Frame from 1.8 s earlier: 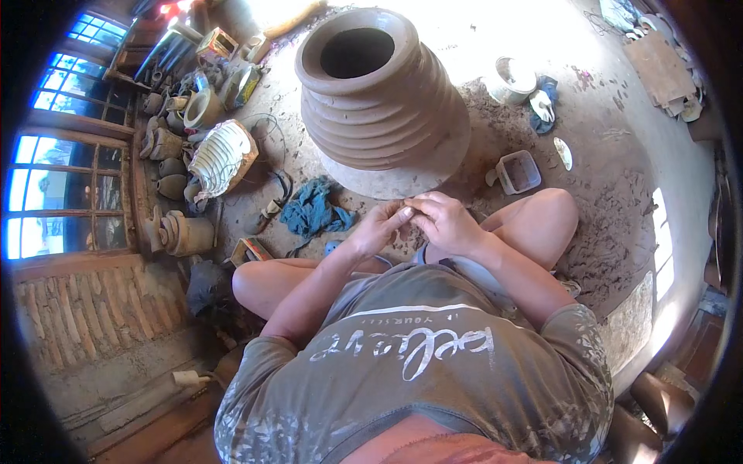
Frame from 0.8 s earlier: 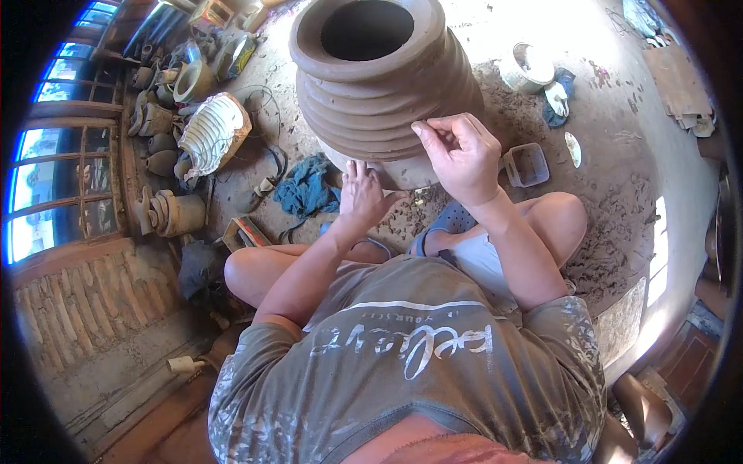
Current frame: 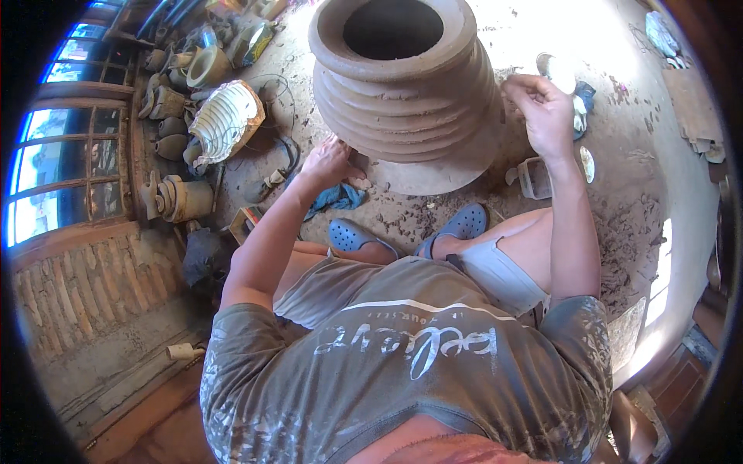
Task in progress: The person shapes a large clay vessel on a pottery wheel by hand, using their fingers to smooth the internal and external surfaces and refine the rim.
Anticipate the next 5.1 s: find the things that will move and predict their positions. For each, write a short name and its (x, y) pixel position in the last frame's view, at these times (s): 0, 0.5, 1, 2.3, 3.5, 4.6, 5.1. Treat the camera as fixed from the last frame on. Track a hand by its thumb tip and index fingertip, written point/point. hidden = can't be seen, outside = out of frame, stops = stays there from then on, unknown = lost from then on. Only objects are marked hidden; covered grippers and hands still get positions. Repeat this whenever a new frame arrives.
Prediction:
large ribbed clay vessel: (402, 77) (406, 77) (408, 76) (405, 75) (407, 62) (418, 65) (419, 71)
left hand: (363, 179)/(358, 139) (410, 194)/(383, 169) (421, 191)/(420, 173) (427, 191)/(435, 223) (410, 190)/(393, 170) (425, 190)/(414, 175) (397, 185)/(389, 172)
right hand: (500, 91)/(503, 83) (463, 147)/(478, 106) (405, 188)/(418, 136) (442, 221)/(441, 212) (483, 194)/(484, 186) (404, 149)/(397, 143) (408, 147)/(400, 141)

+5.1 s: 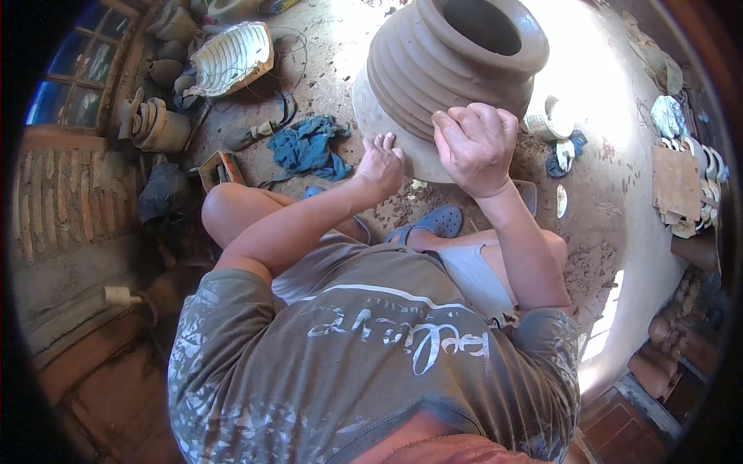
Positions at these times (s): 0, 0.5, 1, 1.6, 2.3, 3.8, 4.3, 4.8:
large ribbed clay vessel: (454, 70) (446, 66) (434, 66) (439, 68) (435, 68) (453, 64) (453, 64) (446, 63)
round pottery wheel: (418, 154) (418, 156) (420, 158) (414, 157) (386, 149) (430, 155) (430, 155) (422, 156)
left hand: (394, 166)/(388, 152) (354, 127)/(360, 116) (346, 116)/(354, 108) (404, 195)/(406, 179) (442, 188)/(441, 175) (429, 175)/(421, 221) (443, 199)/(438, 210) (383, 155)/(372, 138)
right hand: (443, 125)/(441, 117) (457, 123)/(455, 118) (523, 123)/(525, 118) (518, 112)/(516, 118) (422, 159)/(431, 164) (436, 218)/(438, 202) (442, 207)/(443, 192) (462, 195)/(462, 184)

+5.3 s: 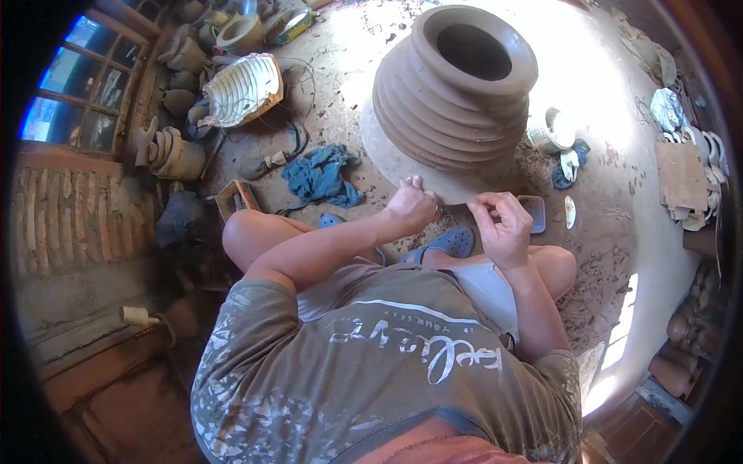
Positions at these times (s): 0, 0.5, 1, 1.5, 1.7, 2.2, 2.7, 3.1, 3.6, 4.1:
left hand: (429, 213)/(422, 199) (457, 213)/(453, 204) (415, 205)/(410, 193) (374, 174)/(371, 173) (376, 172)/(371, 167) (415, 216)/(415, 205) (431, 217)/(432, 208) (440, 208)/(435, 239) (449, 210)/(443, 229) (441, 195)/(437, 202)
right hand: (475, 205)/(479, 200) (453, 152)/(450, 143) (447, 141)/(445, 134) (491, 141)/(488, 137) (534, 136)/(535, 134) (467, 165)/(508, 137) (438, 192)/(439, 187) (445, 234)/(440, 222) (453, 230)/(453, 216) (461, 215)/(462, 205)

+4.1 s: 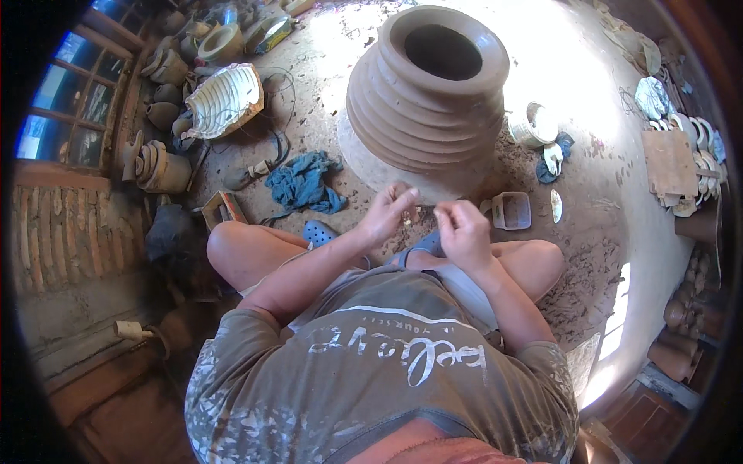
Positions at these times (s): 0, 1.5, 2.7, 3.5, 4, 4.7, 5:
large ribbed clay vessel: (427, 92) (426, 89) (428, 96) (429, 101) (445, 97) stops
round pottery wheel: (412, 181) (411, 179) (417, 178) (406, 182) (500, 193) stops
left hand: (420, 196)/(417, 203) (358, 181)/(355, 166) (421, 225)/(416, 209) (469, 219)/(470, 202) (450, 203)/(443, 212) (449, 223)/(440, 231) (439, 219)/(429, 241)
right hand: (440, 215)/(441, 205) (432, 136)/(428, 134) (502, 116)/(500, 121) (476, 145)/(475, 158) (467, 211)/(471, 203) (443, 236)/(444, 221) (436, 242)/(443, 233)

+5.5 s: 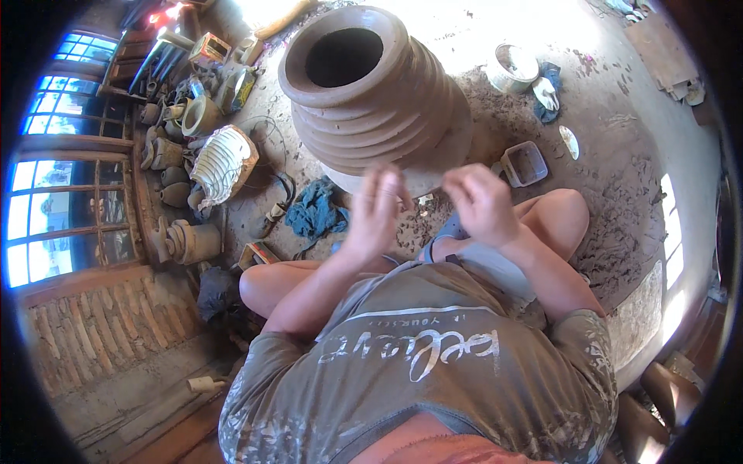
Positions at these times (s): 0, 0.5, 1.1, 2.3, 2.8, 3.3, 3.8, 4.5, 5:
round pottery wheel: (409, 177) (384, 186) (380, 182) (377, 179) (382, 187) (379, 188) (379, 188) (379, 188) (391, 181)
left hand: (391, 172)/(404, 180) (331, 33)/(297, 31) (330, 38)/(296, 27) (342, 26)/(312, 27) (344, 31)/(311, 35) (345, 74)/(330, 65) (392, 181)/(409, 194) (408, 205)/(417, 231) (413, 210)/(399, 199)
right hand: (451, 186)/(451, 179) (439, 114)/(440, 97) (410, 112)/(418, 107) (435, 124)/(435, 89) (435, 129)/(439, 83) (392, 173)/(389, 150) (404, 212)/(401, 182) (426, 227)/(419, 215) (442, 191)/(443, 184)

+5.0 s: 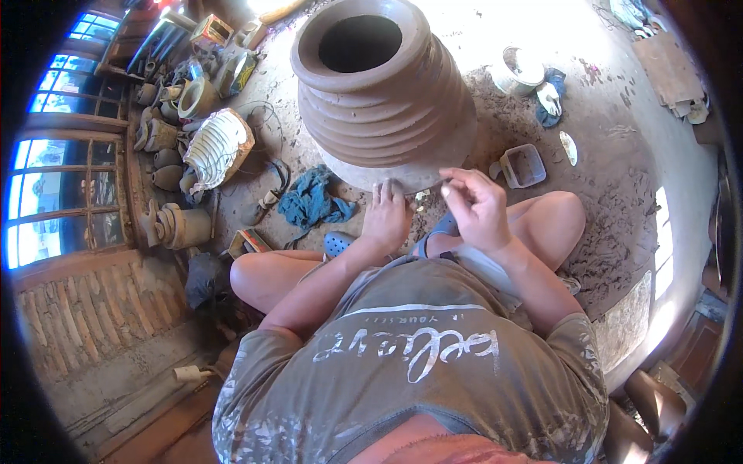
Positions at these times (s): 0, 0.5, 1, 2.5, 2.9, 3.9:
left hand: (411, 205)/(397, 193) (397, 210)/(382, 196) (396, 208)/(383, 198) (382, 206)/(372, 202) (449, 224)/(444, 216) (380, 201)/(379, 205)
right hand: (446, 188)/(447, 181) (419, 138)/(418, 130) (388, 135)/(382, 129) (451, 79)/(453, 84) (457, 91)/(460, 99) outside/(464, 1)

